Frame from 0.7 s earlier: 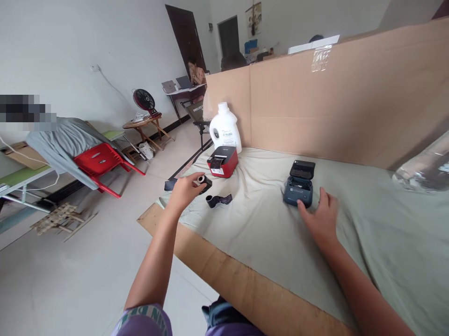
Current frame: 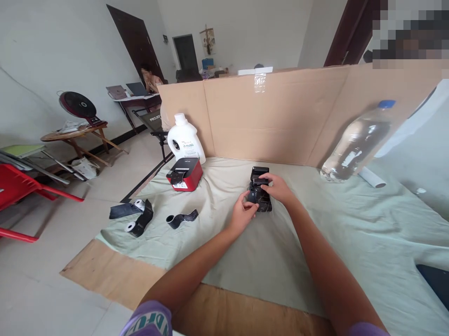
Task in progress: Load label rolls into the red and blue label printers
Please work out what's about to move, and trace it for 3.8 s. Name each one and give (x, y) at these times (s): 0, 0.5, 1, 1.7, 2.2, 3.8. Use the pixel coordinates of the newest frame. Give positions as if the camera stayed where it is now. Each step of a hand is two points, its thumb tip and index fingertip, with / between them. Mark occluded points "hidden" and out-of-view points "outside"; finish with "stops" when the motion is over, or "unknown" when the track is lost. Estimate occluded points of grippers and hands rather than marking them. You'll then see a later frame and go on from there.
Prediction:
blue label printer: (260, 189) (260, 189) (261, 191) (259, 196) (259, 195) (375, 205)
left hand: (261, 205)/(250, 192) (259, 200)/(250, 191) (251, 207)/(253, 203) (252, 214)/(256, 212) (246, 196)/(254, 188) (358, 222)/(363, 202)
right hand: (263, 186)/(258, 180) (261, 188)/(259, 185) (265, 177)/(272, 168) (264, 189)/(264, 181) (264, 189)/(265, 181) (387, 198)/(371, 195)

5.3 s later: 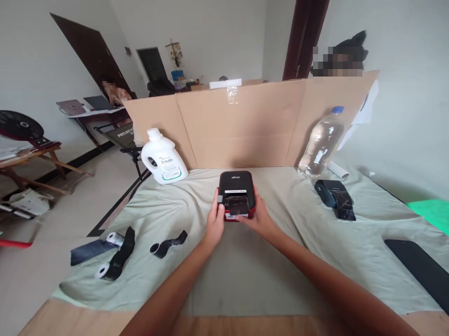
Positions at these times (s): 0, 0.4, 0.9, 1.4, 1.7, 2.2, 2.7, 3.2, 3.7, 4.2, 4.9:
red and black label printer: (236, 195) (245, 206) (247, 208) (248, 208) (247, 208) (247, 207) (247, 208) (247, 208) (247, 213) stops
black label roll with white core: hidden hidden hidden hidden hidden hidden (247, 209) (247, 209) (244, 205) (225, 215) (208, 210)
left hand: (220, 202)/(218, 189) (230, 214)/(227, 198) (233, 216)/(228, 200) (233, 218)/(233, 211) (234, 218)/(233, 213) (232, 216)/(232, 216) (232, 218)/(234, 212) (232, 218)/(234, 211) (231, 217)/(233, 210) (230, 218)/(236, 205) (210, 215)/(207, 203)

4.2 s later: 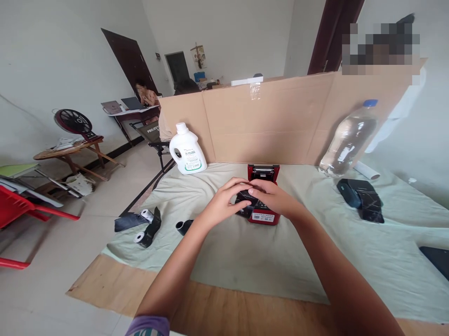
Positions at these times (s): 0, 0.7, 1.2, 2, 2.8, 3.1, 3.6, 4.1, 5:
thin black label roll with dark core: (183, 227) (183, 227) (183, 227) (184, 225) (263, 191) (262, 199) (265, 201) hidden hidden
black label roll with white core: (246, 197) (230, 192) (166, 218) (173, 218) stops
left hand: (250, 201)/(256, 189) (231, 197)/(228, 188) (176, 218)/(168, 220) (192, 224)/(192, 217) (257, 194)/(260, 188) (260, 210)/(267, 203) (261, 210)/(267, 203) (261, 207)/(264, 204) (248, 192)/(251, 186)
right hand: (249, 190)/(244, 193) (249, 190)/(243, 189) (244, 196)/(240, 194) (246, 198)/(240, 195) (268, 189)/(263, 188) (264, 190)/(260, 192) (276, 172)/(277, 169) (278, 195)/(277, 179) (279, 192)/(275, 182)

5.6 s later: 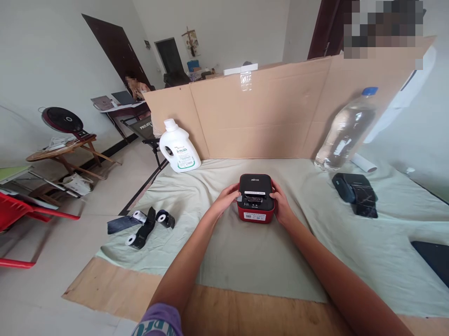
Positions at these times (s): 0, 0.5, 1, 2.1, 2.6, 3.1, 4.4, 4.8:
blue label printer: (352, 189) (352, 189) (352, 189) (352, 189) (352, 189) (352, 187) (302, 190) (255, 194)
red and black label printer: (255, 198) (256, 198) (256, 199) (191, 177) (181, 178) stops
black label roll with white core: (165, 218) (165, 218) (165, 218) (165, 218) (165, 218) (165, 217) (151, 234) (151, 234)
left hand: (240, 193)/(244, 184) (242, 192)/(243, 185) (242, 194)/(242, 185) (180, 173)/(185, 172) (170, 174)/(174, 174) (167, 218)/(167, 204) (241, 247)/(246, 227) (240, 252)/(246, 231)

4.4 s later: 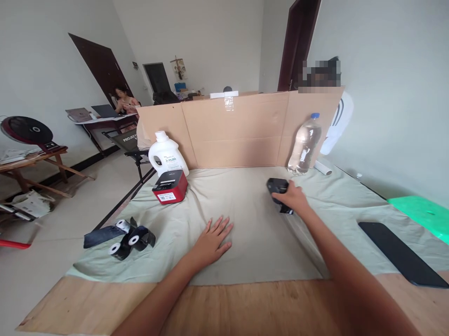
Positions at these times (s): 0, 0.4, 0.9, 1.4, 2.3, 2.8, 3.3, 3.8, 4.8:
blue label printer: (279, 189) (241, 196) (242, 201) stops
left hand: (230, 243)/(234, 225) (230, 247)/(234, 229) (228, 243)/(232, 230) (235, 196)/(233, 198) (233, 196)/(230, 200) (233, 196)/(231, 197) (233, 196)/(230, 198) (236, 190)/(236, 186) (241, 192)/(244, 189)
right hand: (273, 193)/(289, 183) (232, 202)/(249, 185) (242, 208)/(248, 200) (251, 197)/(248, 203) (248, 197)/(250, 206) stops

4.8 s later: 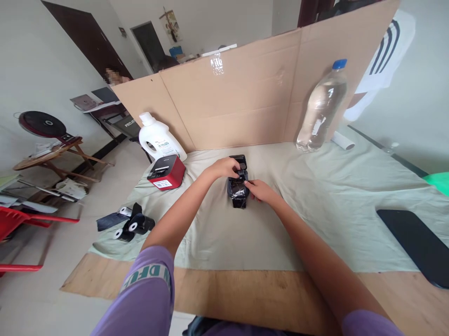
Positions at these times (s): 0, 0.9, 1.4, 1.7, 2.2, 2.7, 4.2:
blue label printer: (238, 185) (238, 181) (238, 180) (238, 180) (238, 180) (238, 180) (238, 175)
black label roll with white core: hidden (175, 199) (152, 222) (155, 225) stops
black label roll with white core: (137, 225) (137, 225) (137, 225) (137, 225) (134, 225) (130, 223) (238, 181)
left hand: (236, 178)/(239, 174) (179, 200)/(178, 196) (163, 221)/(157, 220) (164, 225)/(157, 220) (139, 230)/(130, 233) (136, 224)/(133, 217) (231, 190)/(241, 187)
right hand: (243, 181)/(246, 191) (245, 182)/(248, 192) (246, 182)/(248, 192) (245, 182)/(250, 193) (246, 182)/(250, 193) (246, 183)/(249, 190) (240, 175)/(239, 172)

